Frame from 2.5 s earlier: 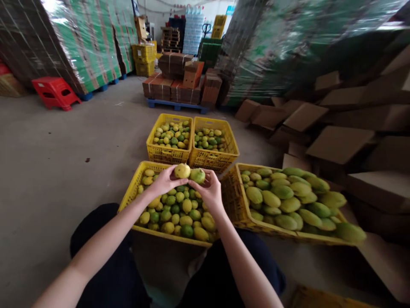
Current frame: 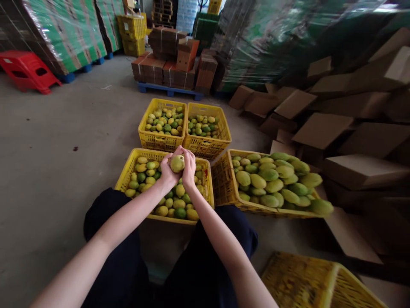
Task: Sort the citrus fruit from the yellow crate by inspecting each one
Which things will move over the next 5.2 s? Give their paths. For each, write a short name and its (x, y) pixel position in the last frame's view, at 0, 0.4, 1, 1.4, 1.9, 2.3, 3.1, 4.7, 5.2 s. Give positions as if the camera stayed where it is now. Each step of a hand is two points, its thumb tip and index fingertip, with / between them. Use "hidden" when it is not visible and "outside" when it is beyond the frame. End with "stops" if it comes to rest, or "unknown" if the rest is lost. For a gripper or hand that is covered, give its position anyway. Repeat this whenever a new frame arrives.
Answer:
pale yellow lemon: (177, 163) (179, 160) (183, 157) (189, 155) (193, 163) (195, 163) hidden hidden hidden
light green lemon: hidden hidden (168, 154) (173, 150) (173, 160) (174, 158) (143, 146) hidden hidden
right hand: (185, 153)/(180, 151) (169, 161)/(177, 152) (173, 162)/(177, 151) (192, 149)/(187, 147) (200, 154)/(197, 152) (201, 152)/(197, 154) (185, 143)/(182, 143) (193, 160)/(194, 157) (191, 160)/(192, 155)

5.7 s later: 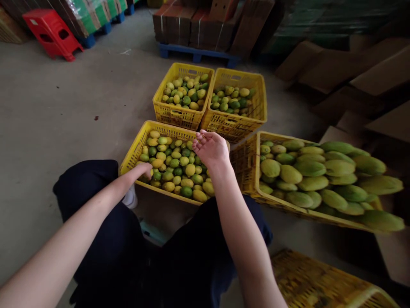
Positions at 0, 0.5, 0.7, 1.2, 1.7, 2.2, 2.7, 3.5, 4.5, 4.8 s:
yellow lemon: hidden (208, 145) (224, 141) (220, 140) (218, 140) (204, 147) (201, 137) (192, 133) (195, 125) (195, 129)
dark green citrus fruit: hidden hidden hidden hidden hidden (173, 153) (182, 129) (176, 125) (177, 122) (178, 126)
right hand: (203, 135)/(203, 130) (211, 128)/(206, 132) (231, 125)/(227, 130) (225, 124)/(221, 129) (223, 127)/(220, 130) (207, 136)/(207, 137) (194, 139)/(200, 133) (187, 139)/(198, 132) (202, 130)/(202, 124) (201, 131)/(200, 130)

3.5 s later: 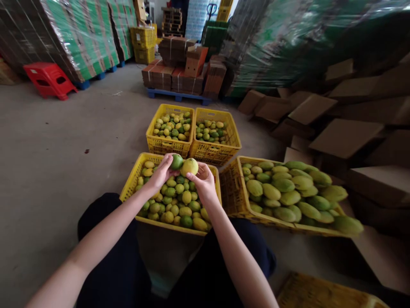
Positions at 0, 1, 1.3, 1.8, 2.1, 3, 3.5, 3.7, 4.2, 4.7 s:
left hand: (174, 155)/(179, 157) (174, 157)/(175, 156) (177, 159)/(177, 163) (172, 154)/(178, 165) (180, 165)/(178, 155) (175, 163)/(174, 152) (177, 163)/(175, 155) (172, 157)/(171, 156) (177, 160)/(176, 163) (179, 172)/(176, 154)
right hand: (186, 174)/(193, 166) (197, 165)/(195, 159) (197, 166)/(194, 164) (196, 163)/(186, 167) (194, 168)/(194, 159) (192, 171)/(200, 157) (194, 168)/(194, 161) (195, 168)/(196, 160) (183, 170)/(181, 168) (185, 172)/(193, 159)

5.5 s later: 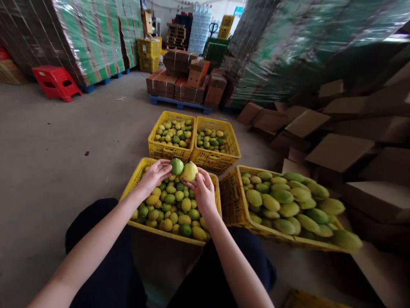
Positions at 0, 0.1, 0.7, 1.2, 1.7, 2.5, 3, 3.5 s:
yellow lemon: (190, 172) (188, 173) (187, 177) (196, 176) (195, 175) (196, 188) (209, 184) (219, 180)
dark green citrus fruit: (177, 167) (176, 167) (174, 169) (176, 163) (179, 165) (164, 178) (147, 165) (165, 189)
left hand: (173, 166)/(172, 163) (171, 164)/(171, 165) (174, 167)/(174, 169) (172, 157)/(177, 165) (184, 174)/(176, 159) (162, 166)/(168, 160) (148, 159)/(152, 158) (170, 181)/(171, 181)
right hand: (197, 173)/(194, 169) (196, 173)/(193, 170) (191, 177)/(186, 173) (206, 168)/(194, 171) (190, 180)/(199, 166) (198, 176)/(195, 176) (212, 175)/(211, 172) (224, 175)/(223, 170)

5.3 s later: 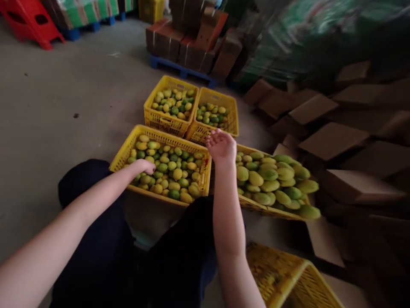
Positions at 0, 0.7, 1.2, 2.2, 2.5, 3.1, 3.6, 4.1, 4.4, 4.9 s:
mottled yellow-green lemon: hidden hidden (199, 142) (203, 145) (198, 144) (179, 147) (185, 144) (190, 140) (193, 137) (192, 137)
bright yellow oval lemon: hidden hidden hidden (182, 134) (185, 134) (168, 137) (175, 133) stops
right hand: (218, 135)/(218, 131) (210, 133)/(209, 133) (202, 130)/(197, 134) (210, 137)/(203, 135) (204, 143)/(200, 135) (180, 150)/(180, 138) (180, 149)/(186, 137) (198, 139)/(196, 129) (188, 140)/(197, 127) (184, 144)/(195, 128)

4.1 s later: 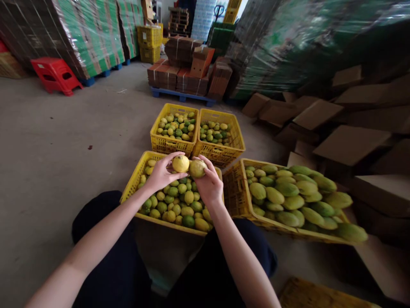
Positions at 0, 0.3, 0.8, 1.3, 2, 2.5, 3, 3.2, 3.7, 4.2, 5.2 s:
mottled yellow-green lemon: (197, 169) (200, 165) (199, 165) (195, 176) (170, 165) (164, 175) (166, 173) (165, 167) (170, 165) (171, 162) (176, 164)
bright yellow oval lemon: (181, 163) (182, 164) (181, 162) (167, 164) (173, 178) (179, 178) (179, 175) (185, 175) (189, 174) (190, 173) (194, 166)
left hand: (189, 175)/(186, 156) (188, 174)/(187, 154) (186, 174)/(182, 149) (166, 153)/(177, 157) (172, 159)/(174, 162) (163, 163)/(170, 171) (164, 166)/(168, 164) (162, 163)/(168, 161) (164, 159)/(176, 161) (167, 157)/(179, 161) (180, 173)/(175, 161)
right hand: (205, 168)/(202, 157) (196, 169)/(203, 155) (192, 173)/(201, 157) (199, 164)/(192, 166) (167, 181)/(172, 166) (172, 182)/(177, 171) (176, 175)/(179, 169) (188, 166)/(182, 171) (192, 165)/(184, 169) (193, 164)/(185, 169) (185, 172)/(197, 159)

